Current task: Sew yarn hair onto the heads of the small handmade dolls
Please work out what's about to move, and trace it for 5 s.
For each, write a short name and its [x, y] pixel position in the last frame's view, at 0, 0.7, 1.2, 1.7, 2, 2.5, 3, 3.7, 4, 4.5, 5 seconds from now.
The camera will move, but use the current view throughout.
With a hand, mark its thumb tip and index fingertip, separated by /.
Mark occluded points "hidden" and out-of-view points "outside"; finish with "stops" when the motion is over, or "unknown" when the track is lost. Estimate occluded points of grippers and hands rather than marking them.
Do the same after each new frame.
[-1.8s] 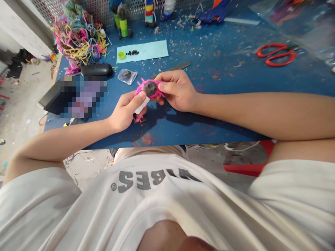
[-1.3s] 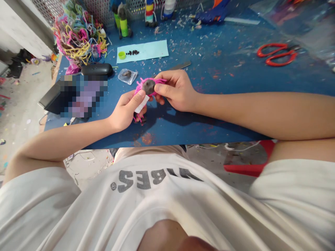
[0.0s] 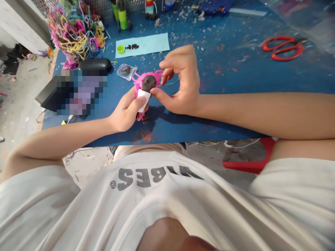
small doll with pink yarn hair and white body: [145, 93] [125, 82] [109, 73] [94, 71] [123, 83] [138, 89] [137, 91] stops
long thin metal needle: [169, 84] [169, 84] [169, 82] [169, 80] [160, 80] [165, 83] [167, 83] stops
left hand: [149, 94]/[144, 103] [121, 80]/[129, 88] [80, 67]/[120, 77] [117, 31]/[135, 42] [123, 80]/[129, 84] [142, 88]/[142, 95] [136, 89]/[137, 100] [136, 89]/[138, 99] [134, 90]/[141, 99] [135, 91]/[141, 99] [137, 92]/[139, 101]
right hand: [149, 92]/[149, 69] [154, 89]/[153, 77] [145, 91]/[143, 84] [139, 88]/[138, 90] [151, 91]/[152, 92] [146, 94]/[151, 96] [145, 97]/[155, 97] stops

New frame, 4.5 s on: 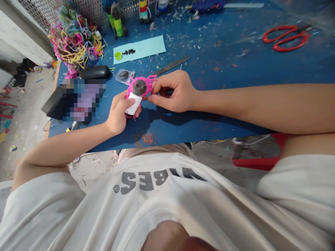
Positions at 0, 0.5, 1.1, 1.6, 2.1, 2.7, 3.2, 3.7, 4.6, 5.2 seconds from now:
small doll with pink yarn hair and white body: [136, 96] [138, 96] [140, 96] [140, 96] [139, 95] [139, 93] [138, 91] [142, 91] stops
left hand: [134, 96]/[141, 103] [136, 96]/[139, 105] [143, 97]/[141, 103] [144, 99]/[142, 104] [143, 97]/[141, 101] [143, 97]/[140, 98] [147, 95]/[139, 96] [149, 97]/[144, 99] [149, 96]/[145, 98] [149, 95]/[146, 95]
right hand: [142, 103]/[154, 101] [143, 102]/[156, 100] [143, 103]/[154, 101] [144, 102]/[156, 101] [147, 101]/[156, 102] stops

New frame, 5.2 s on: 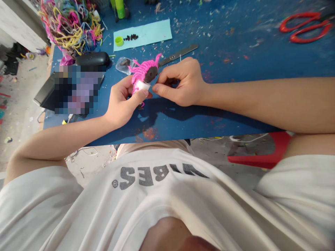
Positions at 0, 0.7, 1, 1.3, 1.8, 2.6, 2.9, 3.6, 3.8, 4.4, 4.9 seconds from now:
long thin metal needle: [165, 76] [165, 75] [165, 75] [165, 75] [171, 68] [181, 58] [191, 59] [192, 59] [193, 59] [181, 62] [167, 80]
left hand: [151, 86]/[147, 87] [149, 85]/[143, 89] [147, 86]/[145, 90] [148, 84]/[145, 90] [154, 90]/[143, 88] [145, 81]/[138, 101] [143, 82]/[135, 102] [145, 84]/[135, 102] [147, 86]/[136, 101] [141, 81]/[140, 88] [146, 88]/[148, 86]
right hand: [149, 91]/[161, 95] [146, 91]/[162, 92] [148, 90]/[160, 93] [148, 90]/[160, 93] [145, 87]/[157, 68] [152, 103]/[150, 95] [150, 101]/[154, 95] [151, 98]/[154, 93] [151, 98]/[152, 92] [169, 102]/[161, 89] [154, 85]/[158, 96]

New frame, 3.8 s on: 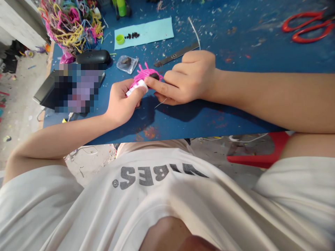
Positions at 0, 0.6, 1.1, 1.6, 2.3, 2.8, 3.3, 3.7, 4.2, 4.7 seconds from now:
small doll with pink yarn hair and white body: [142, 84] [141, 76] [146, 79] stops
long thin metal needle: [195, 58] [183, 61] [168, 79] [167, 76] stops
left hand: [148, 85]/[137, 100] [142, 79]/[141, 87] [147, 87]/[149, 85] [149, 93]/[150, 83] [154, 88]/[149, 87] [149, 86]/[150, 88] [150, 87]/[151, 86] [151, 89]/[152, 86] [149, 87]/[152, 85] [148, 82]/[151, 87]
right hand: [152, 98]/[153, 92] [170, 102]/[162, 88] [156, 84]/[159, 95] [153, 85]/[164, 97] [153, 84]/[158, 97] [152, 84]/[158, 99] [151, 84]/[157, 99] stops

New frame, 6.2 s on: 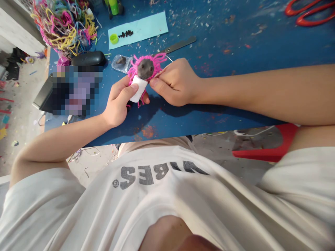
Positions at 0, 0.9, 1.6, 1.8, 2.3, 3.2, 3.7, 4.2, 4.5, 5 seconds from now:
small doll with pink yarn hair and white body: [141, 79] [137, 78] [140, 80] [141, 80] [143, 81] [142, 80] [142, 81] [141, 80] [142, 80] [135, 75]
left hand: [139, 83]/[144, 91] [134, 80]/[146, 85] [138, 84]/[143, 90] [141, 84]/[144, 89] [142, 86]/[147, 84] [138, 86]/[144, 88] [138, 83]/[144, 89] [140, 82]/[143, 89] [137, 84]/[145, 88] [130, 77]/[137, 79]
right hand: [146, 81]/[154, 97] [146, 82]/[163, 96] [147, 83]/[157, 97] [147, 82]/[156, 96] [148, 83]/[152, 96] [148, 84]/[156, 99] [147, 83]/[157, 100] [148, 83]/[169, 95] [148, 83]/[170, 94] [149, 82]/[165, 95]

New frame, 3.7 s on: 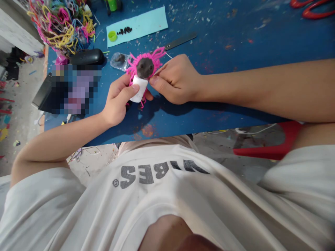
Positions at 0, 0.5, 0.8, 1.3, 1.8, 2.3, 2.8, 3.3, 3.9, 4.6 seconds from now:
small doll with pink yarn hair and white body: [141, 79] [140, 78] [141, 78] [134, 73] [136, 73] [135, 76] [138, 79] [138, 82] [137, 79] [128, 69]
long thin metal needle: [160, 70] [160, 70] [161, 70] [161, 71] [182, 50] [194, 45] [192, 45] [190, 43] [175, 63] [162, 81]
left hand: [137, 81]/[144, 87] [139, 80]/[142, 87] [136, 82]/[144, 87] [129, 75]/[136, 77] [135, 77]/[137, 86] [136, 75]/[134, 95] [137, 77]/[134, 98] [140, 81]/[136, 97] [138, 80]/[136, 93] [115, 64]/[136, 78]
right hand: [146, 81]/[156, 98] [147, 81]/[169, 93] [147, 81]/[169, 92] [148, 80]/[165, 93] [152, 104]/[140, 86] [150, 105]/[142, 80] [153, 106]/[148, 84] [153, 107]/[149, 84] [166, 98]/[142, 72] [149, 86]/[156, 88]

